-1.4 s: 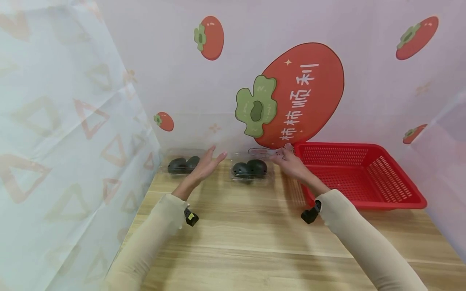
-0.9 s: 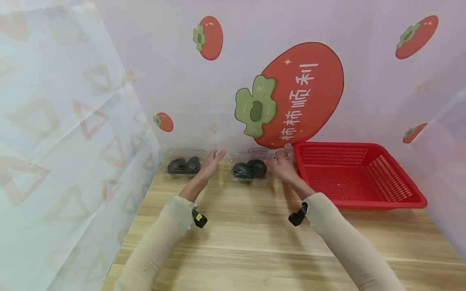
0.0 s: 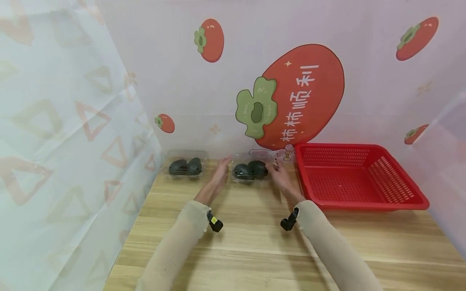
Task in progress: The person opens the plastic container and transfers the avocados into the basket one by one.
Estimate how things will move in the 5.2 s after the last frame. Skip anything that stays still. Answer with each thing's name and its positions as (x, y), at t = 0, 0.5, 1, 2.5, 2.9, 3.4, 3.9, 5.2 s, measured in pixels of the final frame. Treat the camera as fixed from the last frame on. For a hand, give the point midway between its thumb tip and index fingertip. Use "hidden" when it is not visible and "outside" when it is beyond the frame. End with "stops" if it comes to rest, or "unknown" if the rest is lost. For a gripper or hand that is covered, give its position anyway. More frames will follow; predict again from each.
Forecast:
clear plastic clamshell container: (251, 169) (251, 169) (251, 169) (250, 175) (249, 179) (247, 185) (247, 188) (248, 189)
dark green avocado: (257, 169) (257, 168) (257, 168) (256, 173) (256, 177) (254, 182) stops
left hand: (229, 158) (235, 159) (237, 161) (232, 167) (230, 171) (228, 176) (228, 180) (226, 176)
right hand: (273, 161) (272, 161) (271, 161) (272, 166) (272, 171) (271, 178) (270, 180) (275, 186)

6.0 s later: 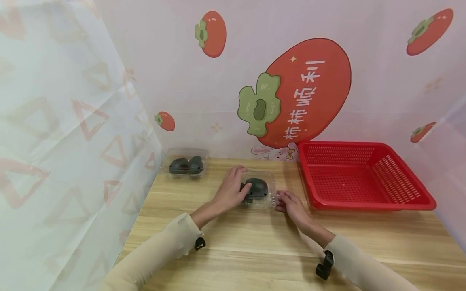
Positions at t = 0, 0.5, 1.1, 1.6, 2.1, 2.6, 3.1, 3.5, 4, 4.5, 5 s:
left hand: (250, 177) (263, 189) (272, 201) (275, 205) (275, 206) (274, 205) stops
right hand: (278, 194) (279, 200) (274, 209) stops

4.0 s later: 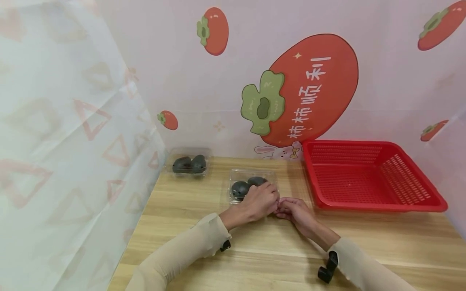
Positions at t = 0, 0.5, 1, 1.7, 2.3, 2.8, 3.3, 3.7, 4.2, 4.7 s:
left hand: (277, 203) (277, 204) (279, 201) (278, 206) (274, 195) (254, 183) (231, 177) (221, 180) (221, 194) (226, 203)
right hand: (278, 206) (279, 206) (278, 206) (277, 207) (277, 214) (279, 223) (275, 224) (264, 212) (252, 201) (242, 198)

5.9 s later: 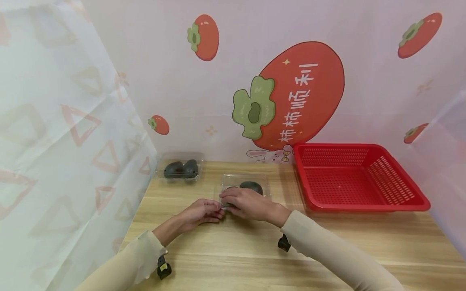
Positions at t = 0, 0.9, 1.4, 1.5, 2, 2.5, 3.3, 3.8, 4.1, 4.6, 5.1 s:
left hand: (222, 210) (223, 211) (223, 211) (223, 211) (222, 210) (222, 209) (219, 210) (219, 211) (219, 211) (219, 211) (219, 198)
right hand: (224, 207) (223, 209) (221, 208) (221, 208) (221, 207) (221, 205) (223, 207) (228, 204) (235, 203) (240, 198) (239, 191)

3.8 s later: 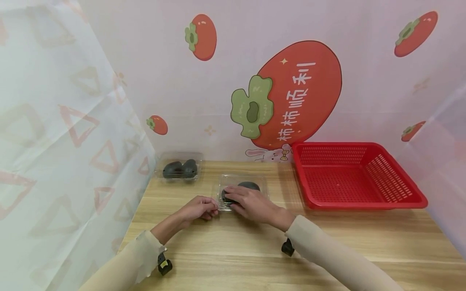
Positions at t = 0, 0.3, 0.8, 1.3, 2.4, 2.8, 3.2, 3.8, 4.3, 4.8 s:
left hand: (218, 210) (218, 211) (218, 211) (218, 197) (229, 195) stops
right hand: (227, 204) (235, 202) (239, 197) (238, 190) (243, 177) (250, 168) (261, 160) (263, 159) (265, 165) (265, 167)

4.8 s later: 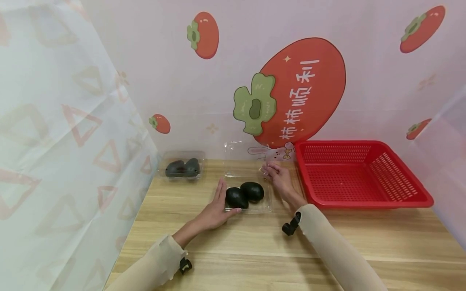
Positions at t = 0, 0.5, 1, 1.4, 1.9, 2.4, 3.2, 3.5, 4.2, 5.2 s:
right hand: (267, 166) (267, 171) (267, 173) (267, 175) (268, 173) (261, 166) (251, 194) (250, 196) (250, 199) (250, 203)

